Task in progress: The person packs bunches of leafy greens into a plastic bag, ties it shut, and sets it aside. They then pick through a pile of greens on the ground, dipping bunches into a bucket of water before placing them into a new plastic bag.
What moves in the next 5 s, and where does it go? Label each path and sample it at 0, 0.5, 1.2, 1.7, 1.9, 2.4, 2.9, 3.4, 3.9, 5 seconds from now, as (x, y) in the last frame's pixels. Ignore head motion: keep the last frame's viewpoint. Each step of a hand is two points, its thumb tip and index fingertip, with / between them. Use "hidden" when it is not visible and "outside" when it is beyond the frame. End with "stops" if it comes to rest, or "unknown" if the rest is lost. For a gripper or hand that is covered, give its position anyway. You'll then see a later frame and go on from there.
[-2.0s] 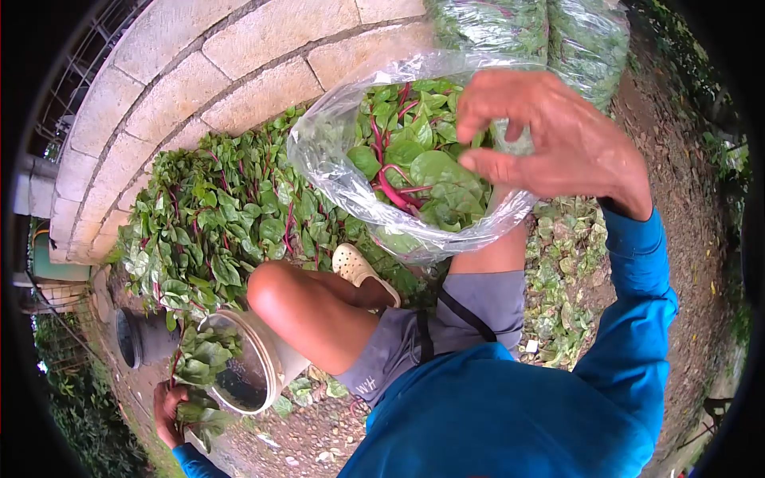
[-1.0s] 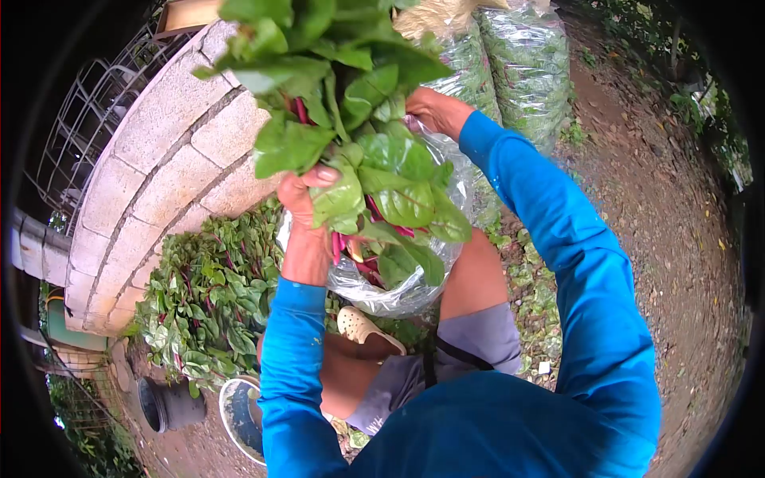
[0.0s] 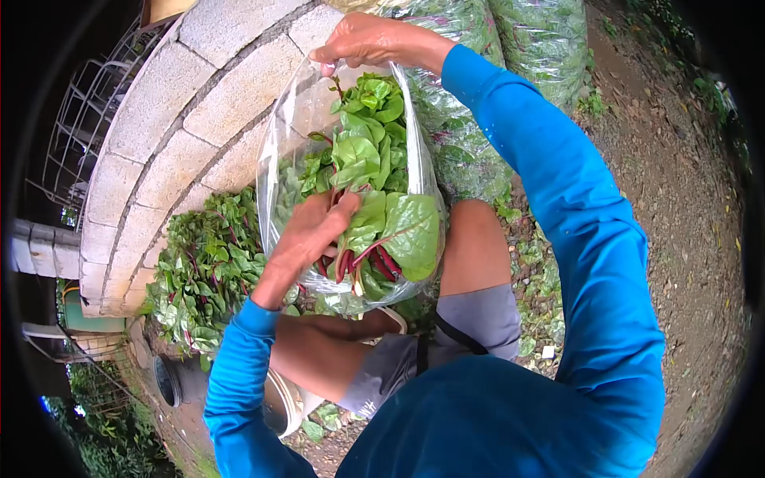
open clear plastic bag: (353, 185) (365, 196) (363, 187) (382, 189) (378, 189) (377, 195) (365, 203) (394, 194) (416, 233) (416, 233)
bunch of red-stemmed greens: (373, 185) (382, 205) (379, 206) (383, 209) (388, 206) (382, 176) (372, 196) (356, 212) (356, 212) hidden
left hand: (360, 200)/(354, 210) (422, 198)/(417, 169) (309, 152)/(327, 150) (363, 202)/(384, 195) (374, 186)/(393, 189) (433, 210)/(417, 205) (418, 246)/(419, 226) (251, 208)/(271, 191) (293, 300)/(289, 295) (301, 261)/(299, 260)
right hand: (315, 60)/(335, 70) (296, 72)/(312, 89) (433, 195)/(448, 219) (477, 177)/(487, 205) (476, 216)/(456, 211) (474, 204)/(455, 218) (438, 239)/(438, 262) (483, 184)/(466, 208) (340, 326)/(353, 337) (326, 267)/(330, 271)

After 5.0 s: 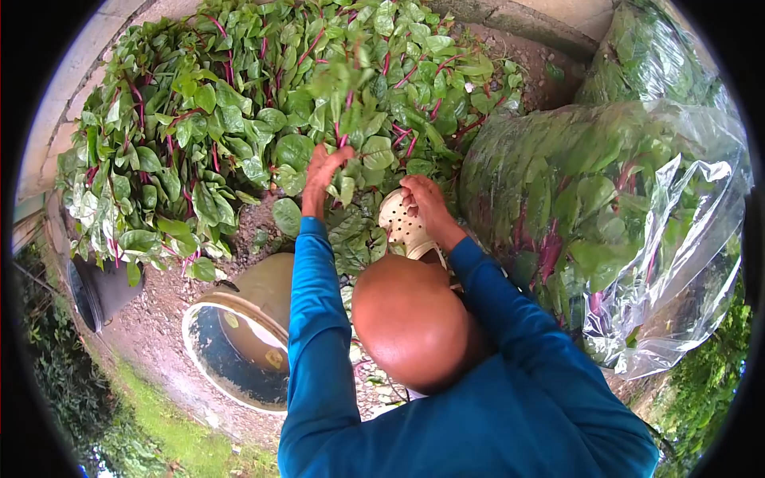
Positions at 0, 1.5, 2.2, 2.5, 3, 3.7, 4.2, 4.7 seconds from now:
bunch of red-stemmed greens: (347, 108) (354, 136) (355, 140) (348, 154) (332, 157) (366, 147) (372, 157) (253, 272)
left hand: (353, 147)/(335, 139) (351, 147)/(359, 144) (347, 151)/(356, 141) (317, 150)/(329, 136) (325, 191)/(333, 190) (373, 209)/(352, 199) (389, 231)/(371, 192) (255, 321)/(262, 286)
right hand: (404, 177)/(403, 182) (363, 202)/(373, 196) (368, 214)/(371, 197) (405, 236)/(403, 223) (358, 212)/(369, 182) (380, 224)/(367, 203) (378, 216)/(368, 196) (397, 197)/(379, 200)

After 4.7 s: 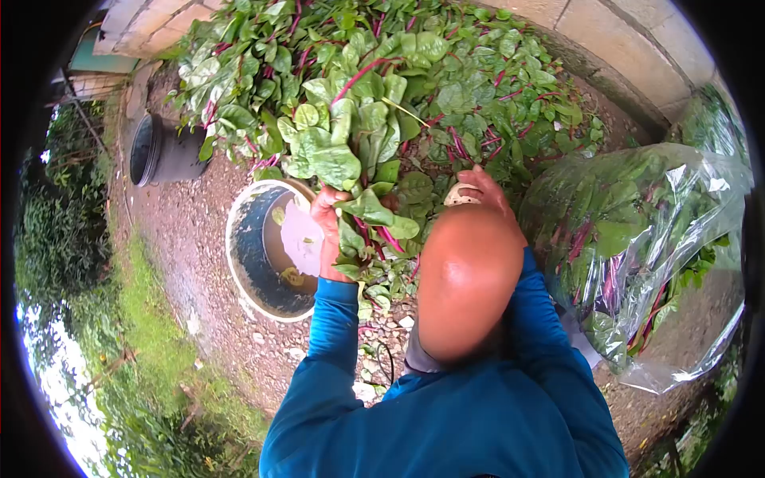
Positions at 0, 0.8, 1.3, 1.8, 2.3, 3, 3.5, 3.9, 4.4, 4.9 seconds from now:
open clear plastic bag: (631, 257) (631, 257) (631, 257) (631, 257) (631, 257) (631, 257) (631, 257) (631, 257) (631, 257) (627, 204)
bunch of red-stemmed greens: (356, 149) (293, 257) (290, 255) (277, 267) (215, 274) (230, 271) (238, 263) (284, 128) (468, 21) hidden
left hand: (335, 186)/(355, 165) (295, 271)/(283, 257) (312, 249)/(312, 244) (275, 276)/(268, 268) (196, 304)/(185, 291) (212, 306)/(197, 298) (213, 297)/(197, 280) (253, 164)/(226, 154) (466, 42)/(428, 31) unknown
right hand: (476, 167)/(458, 170) (481, 227)/(471, 223) (497, 245)/(487, 237) (500, 257)/(490, 250) (491, 256)/(483, 249) (495, 256)/(487, 247) (496, 262)/(488, 257) (500, 313)/(496, 302) (601, 454)/(611, 446) unknown

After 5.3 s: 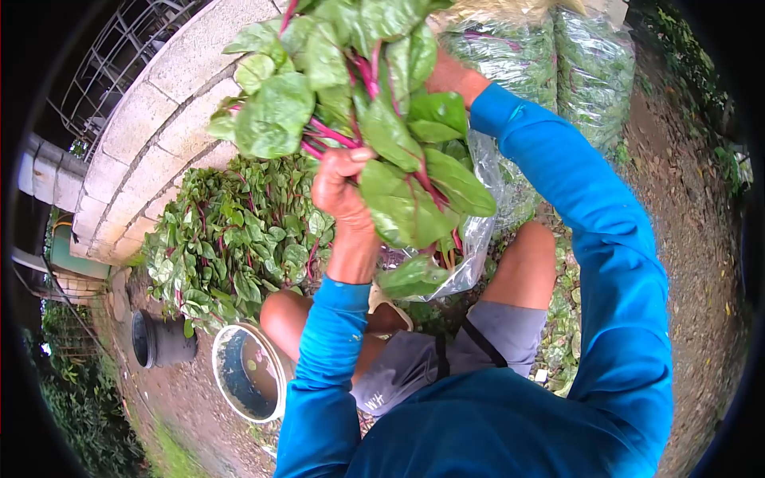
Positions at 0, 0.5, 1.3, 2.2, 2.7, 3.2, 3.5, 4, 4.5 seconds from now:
open clear plastic bag: (460, 233) (438, 225) (429, 210) (451, 182) (452, 186) (437, 205) (419, 214) stops
bunch of red-stemmed greens: (356, 114) (394, 141) (379, 161) (436, 197) (427, 205) (436, 258) (422, 261) (424, 240) (419, 226)
left hand: (352, 159)/(357, 143) (374, 197)/(368, 211) (380, 230)/(353, 226) (450, 183)/(431, 161) (375, 221)/(350, 215) (372, 296)/(384, 289) (361, 306)/(364, 276) (404, 355)/(409, 328) (384, 323)/(393, 330)
right hand: (384, 82)/(383, 67) (428, 85)/(428, 76) (397, 94)/(407, 67) (424, 79)/(457, 56) (428, 79)/(451, 58) (390, 240)/(402, 225) (399, 266)/(404, 247) (396, 265)/(404, 240) (400, 268)/(409, 242)

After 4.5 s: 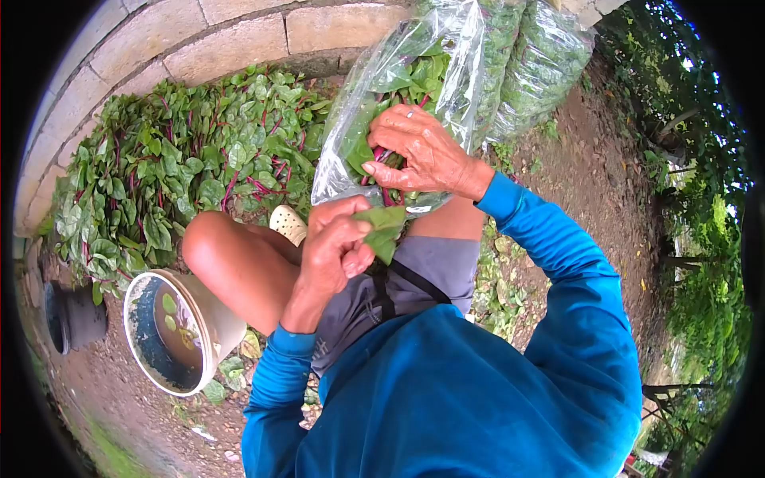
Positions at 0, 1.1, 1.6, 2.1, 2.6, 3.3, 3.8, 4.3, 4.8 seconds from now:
open clear plastic bag: (394, 114) (394, 114) (409, 113) (392, 113) (400, 121) (408, 143) stops
bunch of red-stemmed greens: (394, 125) (401, 113) (403, 113) (414, 106) (414, 106) hidden hidden hidden hidden
bunch of red-stemmed greens: hidden hidden hidden hidden hidden hidden (229, 193) (234, 192) (279, 174)
left hand: (360, 220)/(371, 229) (353, 220)/(338, 203) (349, 159)/(359, 159) (310, 142)/(322, 137) (306, 136)/(325, 139) (185, 199)/(196, 202) (230, 208)/(222, 210) (237, 207)/(233, 212) (259, 197)/(260, 200)
right hand: (371, 167)/(381, 141) (386, 181)/(388, 142) (390, 194)/(388, 144) (452, 226)/(456, 192) (504, 101)/(532, 108) (276, 242)/(291, 240) (279, 214)/(282, 221) (261, 198)/(263, 208) (282, 188)/(282, 195)

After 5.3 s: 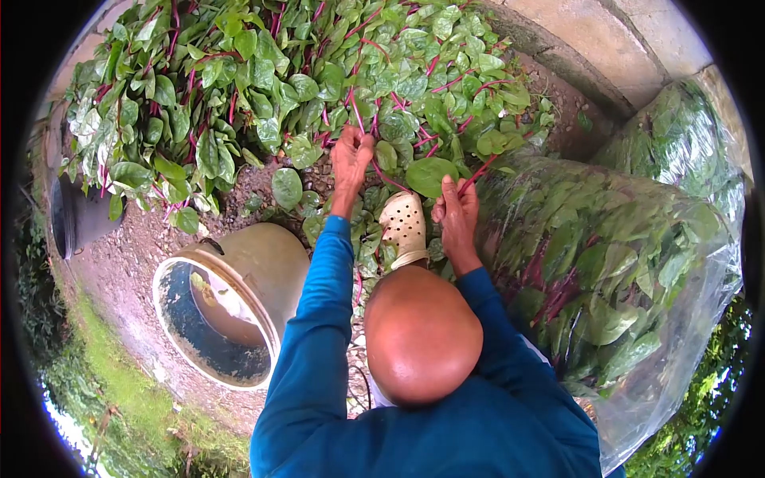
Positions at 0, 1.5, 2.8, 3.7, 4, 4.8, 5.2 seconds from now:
bunch of red-stemmed greens: (466, 173) (420, 165) (426, 162) (465, 152) (451, 161) (437, 158) (428, 160)
left hand: (369, 135)/(362, 139) (413, 163)/(411, 171) (353, 120)/(336, 109) (405, 173)/(398, 176) (411, 189)/(407, 183) (353, 142)/(351, 149) (398, 204)/(395, 219)
right hand: (450, 173)/(451, 185) (407, 207)/(399, 217) (412, 187)/(404, 200) (435, 163)/(424, 175) (438, 181)/(428, 183) (429, 186)/(417, 185) (418, 192)/(407, 194)

